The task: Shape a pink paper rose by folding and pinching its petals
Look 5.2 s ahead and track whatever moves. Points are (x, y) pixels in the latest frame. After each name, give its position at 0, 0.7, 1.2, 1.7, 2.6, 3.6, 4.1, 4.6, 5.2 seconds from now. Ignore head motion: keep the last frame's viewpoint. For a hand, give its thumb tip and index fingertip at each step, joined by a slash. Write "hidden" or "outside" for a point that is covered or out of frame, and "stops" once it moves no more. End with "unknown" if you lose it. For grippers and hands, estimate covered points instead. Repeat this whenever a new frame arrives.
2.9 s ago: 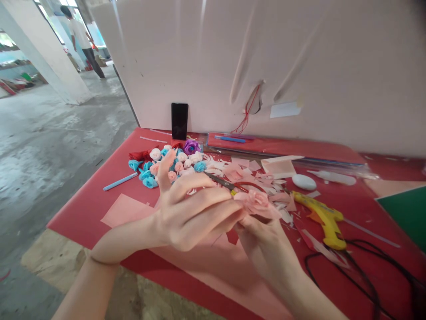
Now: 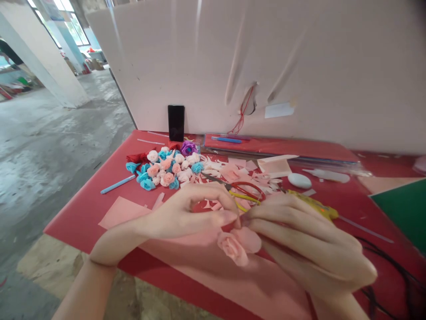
pink paper rose: (235, 246) (237, 255) (245, 265) (273, 201) (248, 197) (245, 195) (242, 196) (262, 224) (253, 243)
left hand: (236, 215)/(232, 232) (242, 236)/(236, 240) (246, 244)/(229, 247) (246, 210)/(258, 214) (241, 190)/(231, 195) (242, 197)/(239, 189) (245, 202)/(240, 192) (241, 215)/(254, 209) (252, 226)/(251, 239)
right hand: (256, 217)/(249, 234) (265, 234)/(241, 243) (251, 229)/(251, 246) unknown

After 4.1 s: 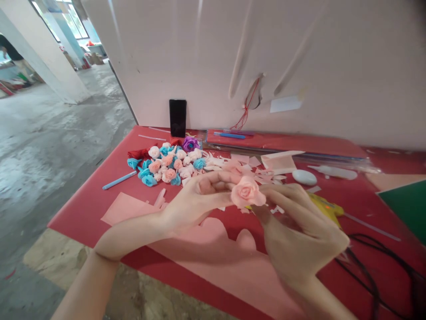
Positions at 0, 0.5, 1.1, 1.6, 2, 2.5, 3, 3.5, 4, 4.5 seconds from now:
pink paper rose: (247, 193) (268, 222) (258, 241) (248, 248) (274, 232) (277, 234) (269, 235) (263, 236) (258, 238) (247, 239)
left hand: (250, 199)/(245, 188) (246, 213)/(261, 206) (258, 224)/(258, 238) (255, 234)/(248, 251) (256, 213)/(266, 224) (261, 231)/(262, 244) (260, 230)/(258, 236) (255, 228)/(245, 233) (257, 221)/(256, 224) (252, 216)/(247, 236)
right hand: (252, 192)/(249, 198) (246, 207)/(243, 213) (259, 207)/(254, 222) (256, 213)/(249, 227) (255, 202)/(257, 219) (257, 201)/(256, 214) (264, 205)/(258, 213) (265, 207)/(253, 216) (261, 209)/(254, 222) (243, 210)/(242, 224)

